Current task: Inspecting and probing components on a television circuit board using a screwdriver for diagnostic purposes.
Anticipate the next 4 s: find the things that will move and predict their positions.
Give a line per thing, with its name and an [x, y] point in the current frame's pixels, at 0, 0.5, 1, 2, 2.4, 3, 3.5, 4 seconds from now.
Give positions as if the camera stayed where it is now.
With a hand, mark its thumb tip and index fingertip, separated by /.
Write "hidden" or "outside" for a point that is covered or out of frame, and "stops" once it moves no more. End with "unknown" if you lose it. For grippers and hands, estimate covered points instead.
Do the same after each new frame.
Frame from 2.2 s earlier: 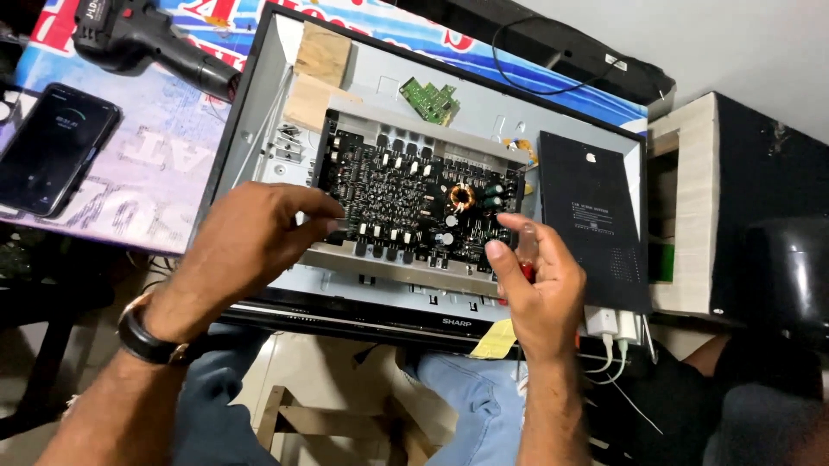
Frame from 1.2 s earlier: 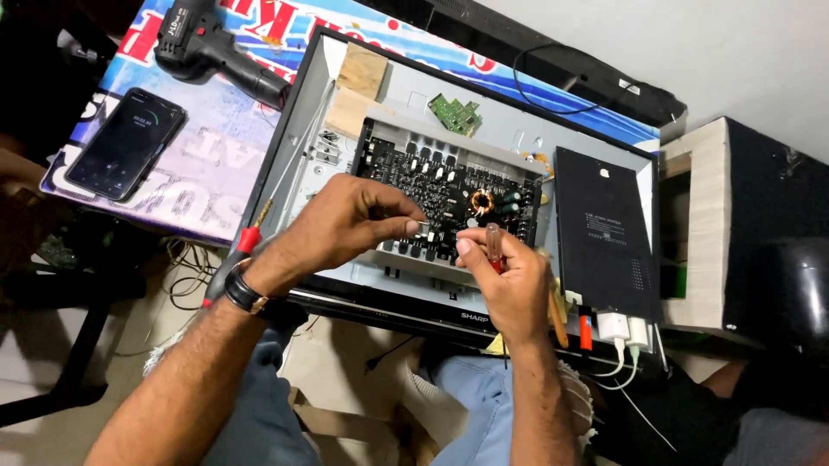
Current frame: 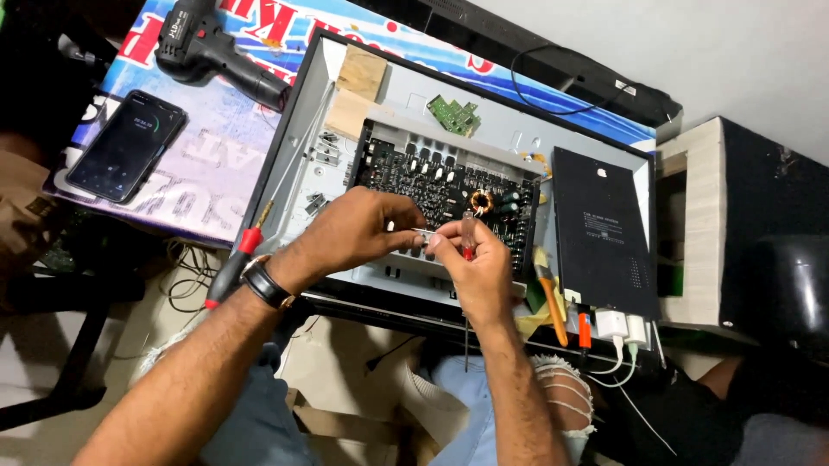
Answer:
small screwdriver with clear and red handle: [468, 252] [468, 247] [478, 241] [497, 235] [494, 237] [490, 237] [496, 238] [511, 237]
small metal clamp plate: [425, 237] [425, 233] [416, 238] [402, 247] [399, 248] [396, 248] [396, 246] hidden
left hand: [424, 239]/[417, 232] [414, 240]/[415, 233] [390, 243]/[386, 242] [390, 244]/[388, 243] [387, 235]/[389, 238] [381, 242]/[373, 238] stops
right hand: [432, 236]/[434, 232] [437, 230]/[436, 230] [456, 225]/[449, 232] [483, 222]/[462, 225] [476, 225]/[460, 228] [472, 227]/[458, 232] [477, 227]/[462, 231] [492, 226]/[478, 229]

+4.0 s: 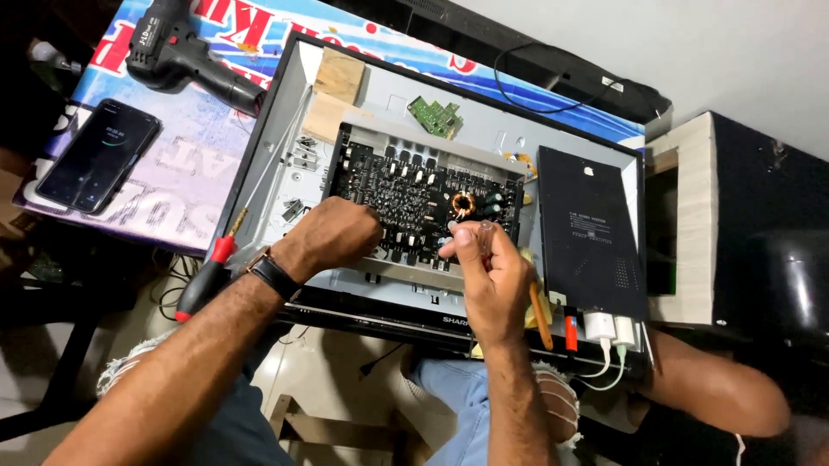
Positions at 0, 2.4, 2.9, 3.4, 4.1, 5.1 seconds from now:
small screwdriver with clear and red handle: [483, 242] hidden [476, 182] [426, 187] stops
small metal clamp plate: hidden hidden [390, 245] [374, 239] stops
left hand: [366, 246]/[357, 245] [362, 243]/[353, 236] [366, 245]/[351, 251] [358, 249]/[342, 255] stops
right hand: [463, 232]/[450, 235] [531, 236]/[534, 214] [494, 151]/[543, 96] [420, 174]/[416, 162] [410, 179]/[409, 170] [413, 178]/[409, 169]

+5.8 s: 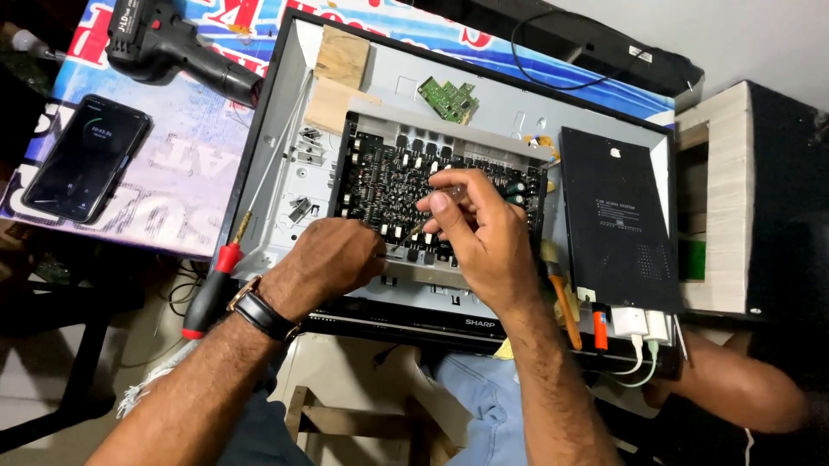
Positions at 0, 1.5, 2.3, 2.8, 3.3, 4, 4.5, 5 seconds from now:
small screwdriver with clear and red handle: [449, 205] [434, 220] [439, 212] [446, 212] [440, 209] [449, 212] [458, 214] [448, 219]
left hand: [381, 265]/[359, 270] [386, 267]/[363, 260] [373, 272]/[365, 259] [408, 243]/[394, 248] [405, 240]/[389, 246] [384, 236]/[380, 241] stops
right hand: [435, 198]/[429, 185] [431, 209]/[478, 153] [424, 212]/[430, 194] [419, 205]/[439, 207] [419, 197]/[420, 181] [428, 206]/[427, 179] [432, 209]/[443, 203] [444, 225]/[451, 211]

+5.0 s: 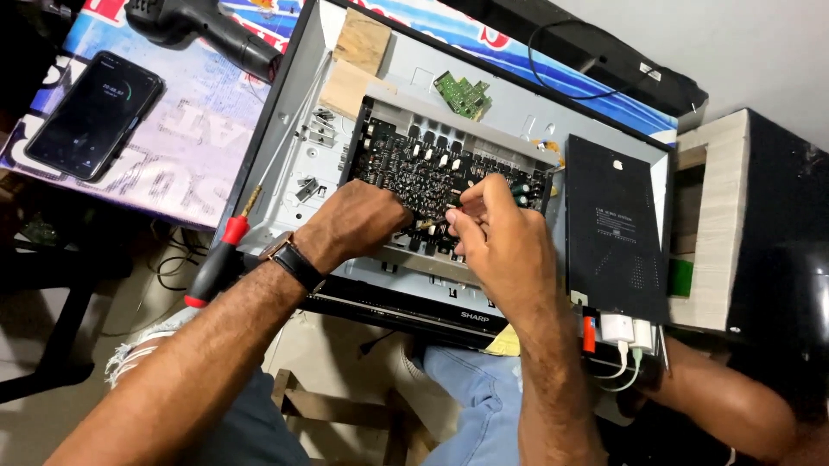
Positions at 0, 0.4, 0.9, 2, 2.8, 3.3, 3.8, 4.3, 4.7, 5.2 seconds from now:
small screwdriver with clear and red handle: [456, 212] [457, 211] [439, 219] [449, 223] [449, 227] [447, 224] [483, 229] [605, 213] [590, 265] hidden
left hand: [385, 225]/[378, 233] [382, 224]/[378, 233] [388, 222]/[383, 232] [384, 224]/[383, 234] [383, 224]/[382, 234] [385, 223]/[383, 233] [386, 224]/[383, 232] [311, 187]/[287, 181] [270, 199]/[252, 185] [261, 194]/[237, 186]
right hand: [451, 217]/[459, 205] [430, 203]/[458, 218] [433, 225]/[424, 182] [428, 219]/[447, 214] [418, 206]/[446, 223] [416, 212]/[432, 226] [471, 207]/[470, 219] [610, 228]/[613, 205] [584, 273]/[585, 263] [552, 282]/[563, 313]

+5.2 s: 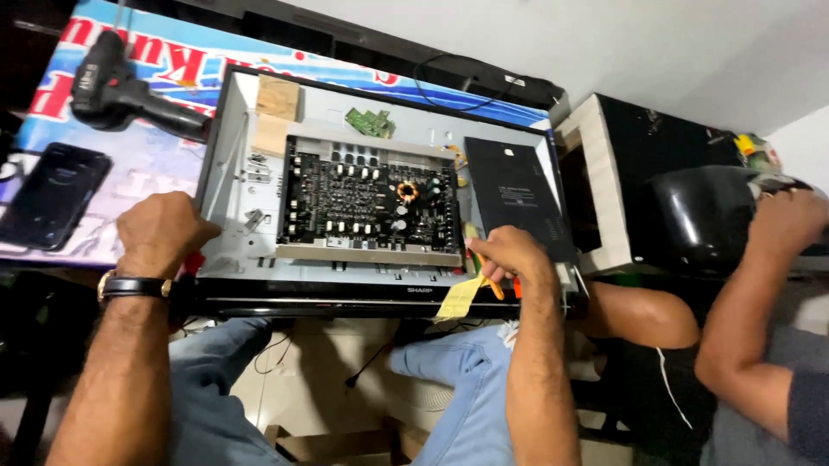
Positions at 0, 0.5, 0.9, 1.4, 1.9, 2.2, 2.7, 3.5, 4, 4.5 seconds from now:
long screwdriver with red and black handle: [193, 260] [253, 235] [393, 162] [375, 113] [386, 125] [381, 124] [391, 122] [399, 123] [403, 124] [407, 126]
left hand: [212, 228]/[190, 227] [264, 183]/[260, 194] [327, 177]/[327, 184] [352, 230]/[341, 238] [354, 233]/[342, 241] [352, 236]/[347, 237] [328, 234]/[330, 238] [329, 220]/[322, 241] [332, 222]/[332, 222] [330, 231]/[334, 231]
right hand: [468, 242]/[483, 263] [374, 234]/[368, 171] [398, 172]/[419, 144] [389, 100]/[414, 60] [399, 99]/[472, 15] [395, 102]/[461, 18] [404, 102]/[464, 24] [417, 100]/[478, 27] [423, 103]/[485, 29] [428, 104]/[491, 32]

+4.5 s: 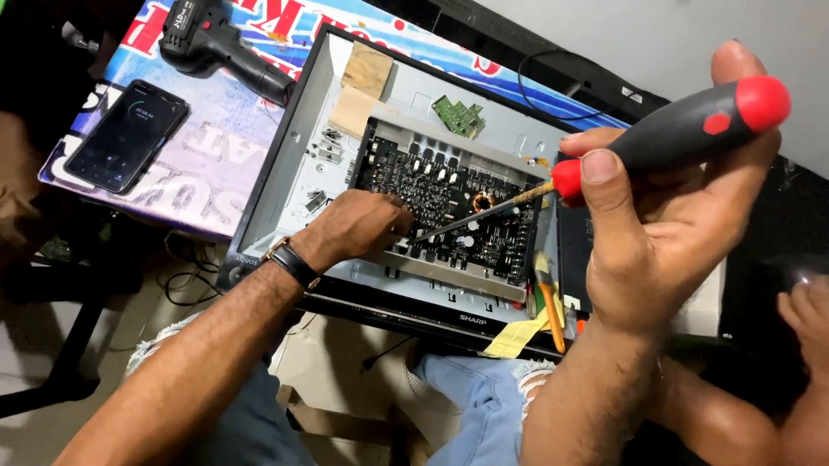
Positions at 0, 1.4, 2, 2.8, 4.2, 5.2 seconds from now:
left hand: [396, 231]/[400, 232] [395, 236]/[392, 245] [397, 231]/[394, 239] [395, 225]/[387, 239] stops
right hand: [596, 150]/[731, 70] [586, 151]/[713, 73] [580, 148]/[701, 71] [589, 155]/[716, 77] [588, 155]/[715, 78] [594, 157]/[724, 83]

